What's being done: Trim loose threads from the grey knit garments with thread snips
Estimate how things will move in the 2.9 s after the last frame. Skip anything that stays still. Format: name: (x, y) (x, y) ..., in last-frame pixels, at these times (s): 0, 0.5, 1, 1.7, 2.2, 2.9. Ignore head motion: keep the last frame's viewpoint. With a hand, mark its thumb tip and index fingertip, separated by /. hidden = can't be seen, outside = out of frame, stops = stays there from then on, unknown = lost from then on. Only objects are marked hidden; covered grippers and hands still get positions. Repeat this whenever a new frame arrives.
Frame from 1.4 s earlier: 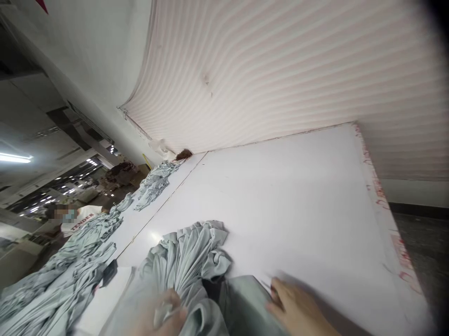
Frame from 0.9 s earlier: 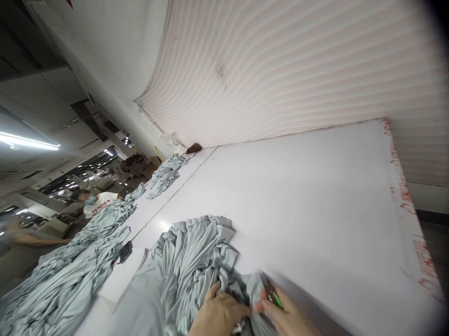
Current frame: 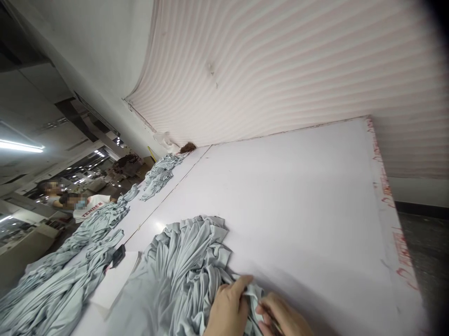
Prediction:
green-handled thread snips: (264, 296) (260, 294) (270, 272) (258, 292) (255, 299) (258, 289)
grey knit garment: (251, 313) (241, 312) (248, 304) (235, 309) (233, 311) (237, 310)
left hand: (240, 297)/(250, 282) (226, 299)/(223, 298) (223, 297)/(233, 296) (226, 281)/(237, 290) stops

